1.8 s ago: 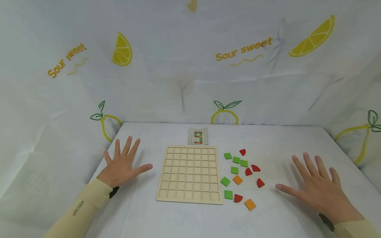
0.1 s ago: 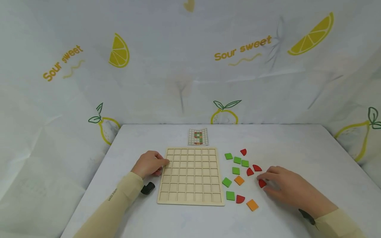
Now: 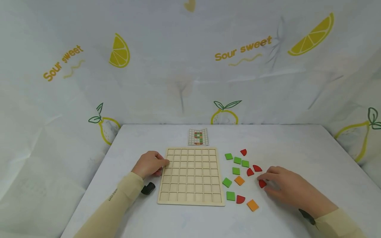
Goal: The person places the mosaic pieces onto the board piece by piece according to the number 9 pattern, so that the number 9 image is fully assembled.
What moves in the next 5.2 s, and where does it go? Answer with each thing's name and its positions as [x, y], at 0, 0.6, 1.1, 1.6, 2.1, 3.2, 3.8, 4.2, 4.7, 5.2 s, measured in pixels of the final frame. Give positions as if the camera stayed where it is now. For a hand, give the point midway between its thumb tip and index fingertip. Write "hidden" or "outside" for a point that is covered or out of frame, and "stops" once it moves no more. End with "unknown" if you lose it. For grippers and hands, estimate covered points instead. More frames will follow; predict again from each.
red quarter-circle tile: [262, 184] [261, 184] [260, 183] [236, 170] [205, 157] [183, 157] stops
right hand: [267, 188] [266, 187] [265, 188] [241, 175] [211, 161] [188, 160] [189, 160] [189, 160] [191, 159] [238, 162]

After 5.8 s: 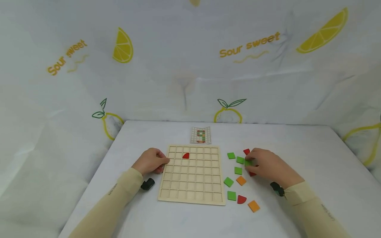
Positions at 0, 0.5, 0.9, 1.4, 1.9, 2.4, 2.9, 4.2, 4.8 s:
green square tile: [249, 163] [249, 163] [249, 163] [248, 163] [243, 158] [216, 155] [196, 155] [192, 155] [192, 155]
right hand: [251, 167] [251, 167] [251, 168] [252, 168] [246, 162] [218, 158] [199, 157] [195, 158] [196, 158]

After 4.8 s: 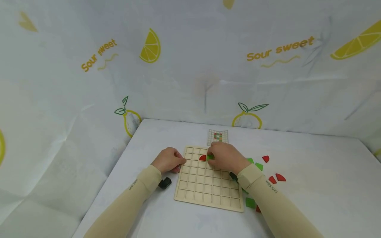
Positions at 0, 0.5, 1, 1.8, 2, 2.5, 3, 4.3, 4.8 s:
red quarter-circle tile: [266, 159] [266, 158] [267, 158] [267, 158] [267, 159] [267, 158] [268, 158] [220, 156] [217, 158]
right hand: [214, 161] [252, 159] [274, 161] [274, 162] [273, 162] [274, 162] [273, 162] [226, 160] [222, 162]

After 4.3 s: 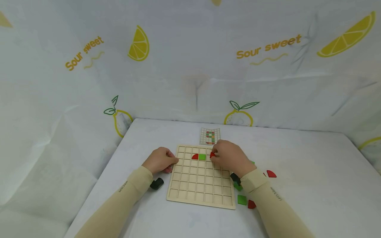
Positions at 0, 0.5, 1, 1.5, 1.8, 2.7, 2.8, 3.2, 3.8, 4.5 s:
green square tile: hidden hidden hidden hidden hidden [249, 174] [249, 174] [248, 173] [241, 168] [212, 162]
right hand: [218, 158] [214, 160] [214, 160] [214, 160] [214, 159] [257, 178] [256, 178] [255, 177] [246, 172] [217, 165]

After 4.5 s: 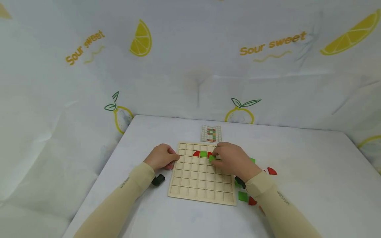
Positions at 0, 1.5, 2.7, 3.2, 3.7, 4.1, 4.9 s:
green square tile: [213, 159] [195, 159] stops
right hand: [218, 162] [200, 161] [232, 160] [256, 164] stops

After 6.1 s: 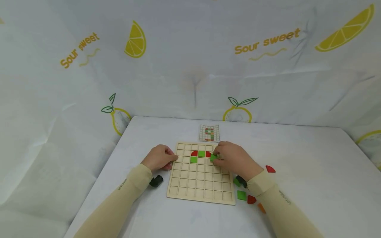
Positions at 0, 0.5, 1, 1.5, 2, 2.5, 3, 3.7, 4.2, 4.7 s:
red quarter-circle tile: [262, 173] [262, 173] [262, 173] [262, 173] [262, 173] [262, 173] [262, 173] [261, 171] [259, 168] [252, 164]
right hand: [219, 161] [215, 163] [214, 163] [214, 162] [217, 162] [251, 168] [273, 179] [267, 178] [265, 173] [258, 169]

